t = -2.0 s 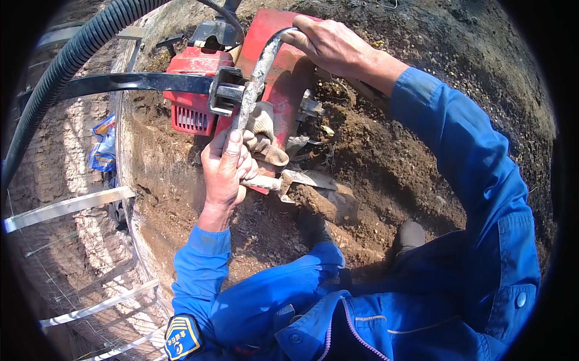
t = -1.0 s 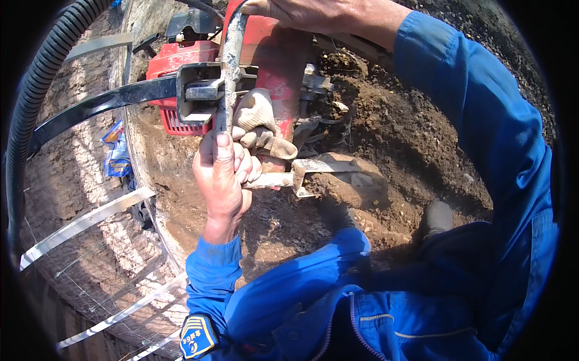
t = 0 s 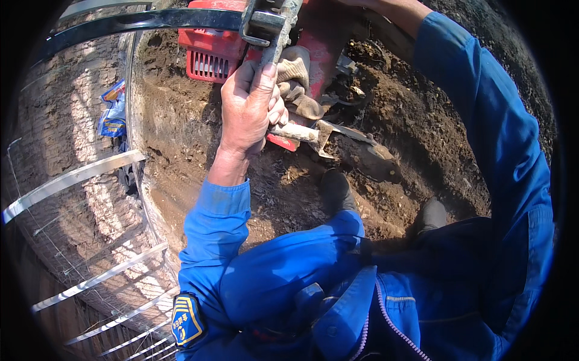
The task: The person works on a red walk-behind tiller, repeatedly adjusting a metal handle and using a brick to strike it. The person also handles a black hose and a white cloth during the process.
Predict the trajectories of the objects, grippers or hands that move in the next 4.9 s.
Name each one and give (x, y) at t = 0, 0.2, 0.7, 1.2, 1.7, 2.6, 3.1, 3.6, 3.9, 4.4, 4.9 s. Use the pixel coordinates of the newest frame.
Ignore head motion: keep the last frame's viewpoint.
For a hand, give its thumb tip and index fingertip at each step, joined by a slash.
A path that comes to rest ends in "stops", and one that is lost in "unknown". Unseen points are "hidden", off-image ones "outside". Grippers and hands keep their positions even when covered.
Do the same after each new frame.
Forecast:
U-shaped metal handle frame with two wheels: (286, 20) (290, 16) (283, 25) (285, 25) (287, 24) (280, 25) (352, 64) (396, 96) (385, 92) (390, 78) (332, 57)
left hand: (271, 64)/(282, 74) (272, 65)/(285, 72) (267, 64)/(275, 75) (266, 65)/(272, 74) (265, 69)/(272, 76) (261, 75)/(256, 60) (345, 106)/(340, 96) (382, 128)/(373, 121) (349, 135)/(355, 131) (336, 138)/(350, 140) (188, 208)/(235, 165)
right hand: outside outside outside (411, 16)/outside (410, 44)/outside (402, 42)/(391, 2) (443, 75)/(438, 31) (449, 103)/(444, 66) (446, 85)/(434, 71) (460, 70)/(453, 81) (465, 19)/(454, 47)

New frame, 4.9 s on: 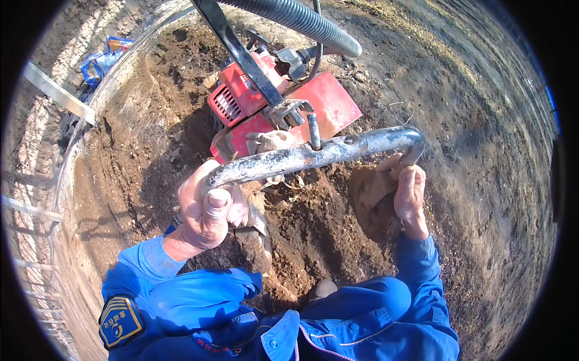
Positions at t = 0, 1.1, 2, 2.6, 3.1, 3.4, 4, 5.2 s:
U-shaped metal handle frame with two wheels: (317, 154) (301, 140) (332, 154) (294, 143) (317, 140) (355, 178) (343, 199) (342, 239)
left hand: (219, 182)/(237, 179) (262, 170)/(271, 181) (271, 172)/(277, 181) (257, 160)/(268, 183) (276, 161)/(280, 184) (274, 223)/(281, 220) (306, 233)/(304, 236) (330, 264)/(316, 257)
right hand: (395, 160)/(382, 173) (362, 138)/(365, 161) (403, 154)/(393, 175) (351, 142)/(355, 156) (376, 141)/(377, 158) (412, 149)/(404, 160) (373, 183)/(370, 187) (366, 224)/(374, 224)

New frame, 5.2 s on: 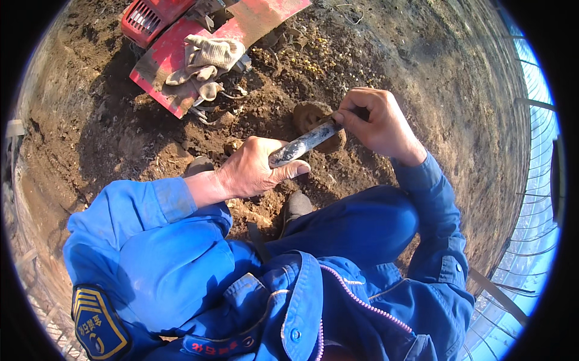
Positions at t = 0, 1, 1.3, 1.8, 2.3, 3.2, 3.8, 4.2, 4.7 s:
U-shaped metal handle frame with two wheels: (313, 139) (328, 129) (335, 145) (334, 158) (309, 123) (241, 23) (228, 7) (223, 5) (224, 3)
left hand: (307, 173)/(285, 168) (306, 176)/(290, 174) (309, 199)/(281, 192) (304, 216)/(278, 202) (287, 169)/(270, 173) (179, 63)/(190, 100) (165, 51)/(180, 79) (166, 52)/(181, 79) (175, 52)/(178, 74)
right hand: (339, 117)/(348, 117) (371, 113)/(373, 121) (355, 144)/(352, 145) (359, 147)/(337, 145) (369, 118)/(363, 107) (314, 13)/(313, 42) outside/(302, 18) outside/(299, 15) outside/(303, 12)

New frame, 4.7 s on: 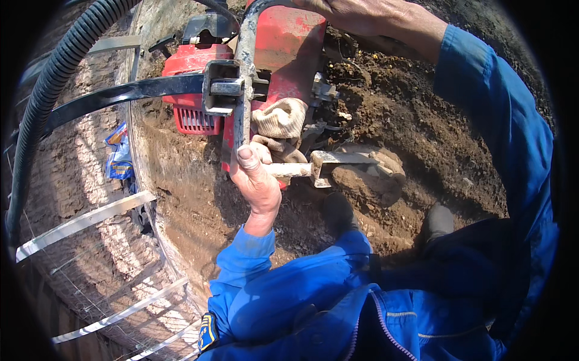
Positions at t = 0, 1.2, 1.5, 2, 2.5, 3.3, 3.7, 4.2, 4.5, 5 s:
U-shaped metal handle frame with two wheels: (245, 74) (273, 72) (330, 85) (410, 143) (406, 137) (407, 168) (382, 140) (358, 84) (351, 82) (350, 85)
red walk-behind tiller: (233, 88) (233, 88) (233, 88) (233, 88) (233, 88) (233, 88) (233, 88) (239, 76) (241, 80) (236, 81)
left hand: (239, 150)/(260, 156) (260, 128)/(263, 134) (304, 150)/(295, 144) (373, 210)/(350, 188) (377, 198)/(353, 181) (391, 200)/(367, 186) (77, 109)/(77, 126) (62, 81)/(61, 89) (59, 84)/(64, 95) (62, 78)/(65, 85)
right hand: (301, 6)/(333, 14) outside/(361, 2) outside/(379, 20) (355, 44)/(382, 51) (353, 40)/(371, 54) (440, 154)/(434, 138) (402, 151)/(405, 122) (378, 31)/(401, 48) (351, 42)/(373, 47) (351, 42)/(367, 51)

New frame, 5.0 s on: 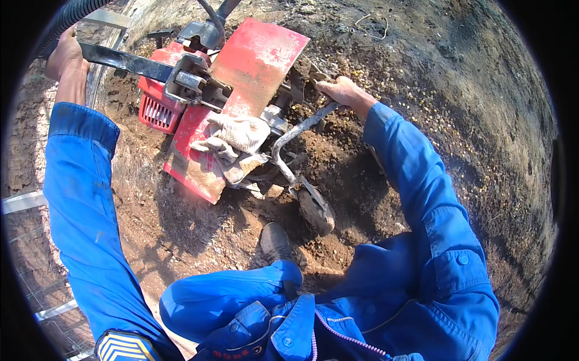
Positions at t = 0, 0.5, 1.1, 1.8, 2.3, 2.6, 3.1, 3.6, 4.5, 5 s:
U-shaped metal handle frame with two wheels: (306, 125) (308, 127) (320, 121) (295, 133) (234, 103) (210, 87) (210, 79) (206, 76) (209, 86) (209, 84)
red walk-behind tiller: (206, 94) (203, 91) (211, 88) (214, 91) (199, 85) stops
left hand: (75, 22)/(72, 31) (77, 19)/(74, 29) (79, 17)/(73, 34) (70, 41)/(76, 54) (200, 170)/(215, 165) (167, 141)/(186, 149) (166, 134)/(185, 145) (164, 129)/(182, 144) (164, 128)/(180, 140) (171, 132)/(184, 148)
right hand: (318, 87)/(330, 98) (325, 96)/(341, 107) (352, 111)/(361, 117) (339, 64)/(342, 61) (268, 53)/(275, 47) (251, 49)/(264, 48) (250, 42)/(262, 43) (261, 41)/(264, 48) (338, 103)/(331, 87) (333, 94)/(338, 75)

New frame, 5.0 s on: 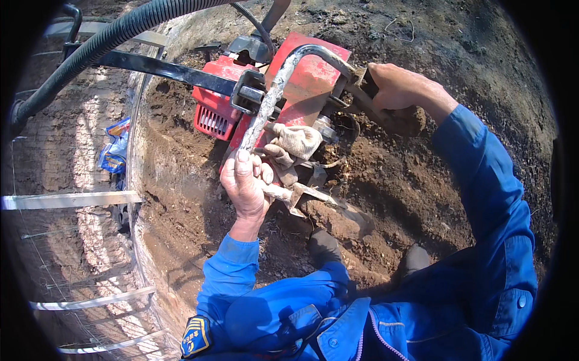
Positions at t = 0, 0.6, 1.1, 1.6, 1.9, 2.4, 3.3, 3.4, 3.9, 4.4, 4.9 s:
U-shaped metal handle frame with two wheels: (268, 104) (263, 102) (268, 92) (266, 95) (266, 94) (265, 94) (262, 99) stops
left hand: (239, 151)/(250, 164) (238, 146)/(248, 155) (242, 148)/(246, 156) (244, 148)/(247, 155) (249, 151)/(251, 155) (245, 148)/(244, 158) (245, 147)/(247, 158) (246, 147)/(245, 159) (246, 144)/(248, 157) (250, 144)/(250, 152) (245, 148)/(247, 156)
right hand: (380, 106)/(381, 86) (378, 102)/(375, 91) (378, 103)/(376, 92) (383, 102)/(378, 91) (387, 95)/(379, 79) (385, 98)/(376, 86) (373, 98)/(368, 70) (375, 97)/(369, 70) (380, 100)/(370, 68) (376, 98)/(373, 71) (370, 103)/(368, 81)

